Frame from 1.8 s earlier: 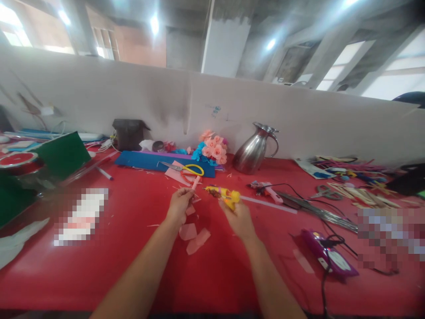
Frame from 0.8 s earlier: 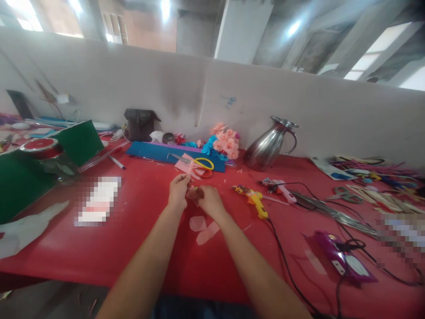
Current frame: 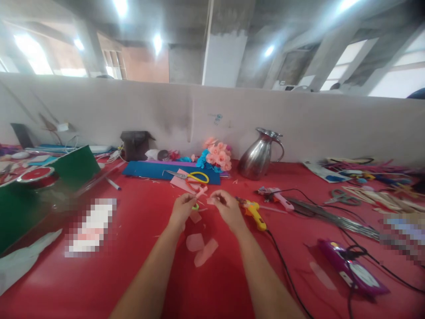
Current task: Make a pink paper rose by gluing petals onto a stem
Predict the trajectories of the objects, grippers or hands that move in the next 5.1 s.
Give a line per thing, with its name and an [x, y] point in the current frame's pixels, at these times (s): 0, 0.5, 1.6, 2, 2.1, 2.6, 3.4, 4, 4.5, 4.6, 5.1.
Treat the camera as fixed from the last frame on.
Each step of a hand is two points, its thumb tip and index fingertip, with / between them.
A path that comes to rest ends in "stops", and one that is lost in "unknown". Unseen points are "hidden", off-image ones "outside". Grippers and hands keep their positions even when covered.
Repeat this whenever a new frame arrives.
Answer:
pink paper rose on stem: [201, 192] [205, 199] [208, 197] [203, 194] stops
left hand: [200, 197]/[197, 201] [203, 203]/[203, 205] [209, 201]/[204, 206] [202, 197]/[197, 203] [200, 196]/[195, 203] [201, 196]/[198, 200] [200, 197]/[198, 193] [201, 197]/[203, 198] stops
right hand: [214, 198]/[212, 199] [208, 200]/[207, 200] [211, 198]/[213, 190] [221, 194]/[221, 190] [217, 195]/[214, 194] [202, 199]/[201, 196] [204, 199]/[202, 201] stops

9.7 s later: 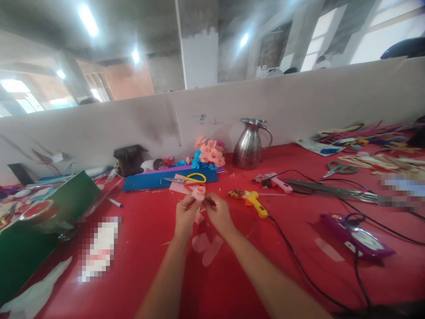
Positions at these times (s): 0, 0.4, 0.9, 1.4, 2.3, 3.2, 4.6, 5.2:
yellow hot glue gun: [252, 199] [252, 199] [252, 199] [250, 199] [239, 215] [227, 219] [224, 214] [224, 214]
pink paper rose on stem: [199, 193] [200, 191] [195, 192] [196, 196] [209, 209] stops
left hand: [202, 199]/[202, 193] [205, 201]/[204, 196] [199, 199]/[199, 201] [197, 203]/[194, 204] [203, 217]/[204, 216] stops
right hand: [203, 200]/[200, 199] [205, 201]/[201, 200] [227, 203]/[227, 200] [255, 207]/[256, 210] [237, 224]/[237, 225] [226, 226]/[226, 222] [224, 221]/[225, 218] [223, 221]/[224, 218]

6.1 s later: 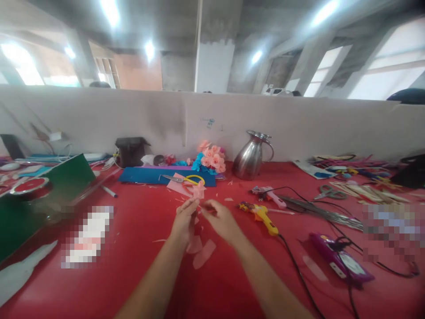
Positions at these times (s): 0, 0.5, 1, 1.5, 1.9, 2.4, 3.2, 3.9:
pink paper rose on stem: [198, 192] [204, 196] [203, 196] [201, 197] [201, 197] [202, 199] [200, 198] [206, 198]
left hand: [200, 201]/[197, 200] [202, 204]/[200, 203] [203, 204]/[202, 204] [202, 203]/[201, 202] [203, 203]/[202, 207] [205, 205]/[205, 209] [202, 204]/[203, 202] [205, 207]/[206, 207]
right hand: [206, 209]/[203, 206] [201, 211]/[198, 213] [202, 213]/[197, 214] [202, 214]/[196, 215] [202, 215]/[196, 214] [203, 214]/[195, 215] [204, 212]/[204, 204] [212, 207]/[209, 207]

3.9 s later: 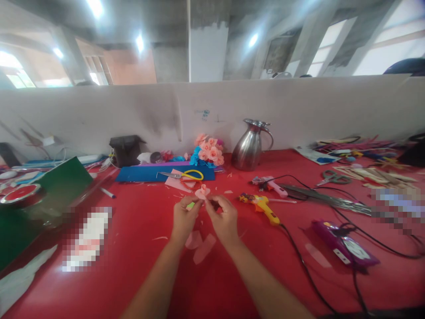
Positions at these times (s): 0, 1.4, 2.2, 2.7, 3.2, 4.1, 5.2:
right hand: [208, 201]/[206, 201] [208, 202]/[206, 202] [203, 204]/[201, 204] [203, 205]/[201, 204] [204, 205]/[202, 205] [206, 204]/[205, 206] [203, 206]/[196, 203]

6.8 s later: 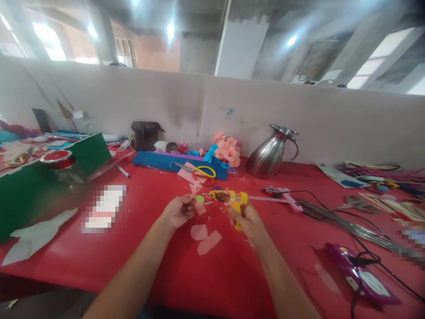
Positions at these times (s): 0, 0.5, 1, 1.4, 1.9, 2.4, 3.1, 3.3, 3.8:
yellow hot glue gun: [234, 200] [230, 201] [229, 200] [229, 201] [231, 203] [229, 203] [253, 207] [258, 207] [264, 213]
pink paper rose on stem: [195, 189] [198, 190] [200, 190] [201, 190] [200, 190] [200, 190] [195, 187] [182, 180] [178, 179]
left hand: [193, 198]/[192, 198] [196, 200]/[194, 199] [198, 199]/[196, 200] [199, 198]/[196, 201] [197, 198]/[195, 200] [197, 199]/[195, 200] [192, 195]/[190, 197] [183, 188]/[181, 189] [180, 186]/[176, 188]

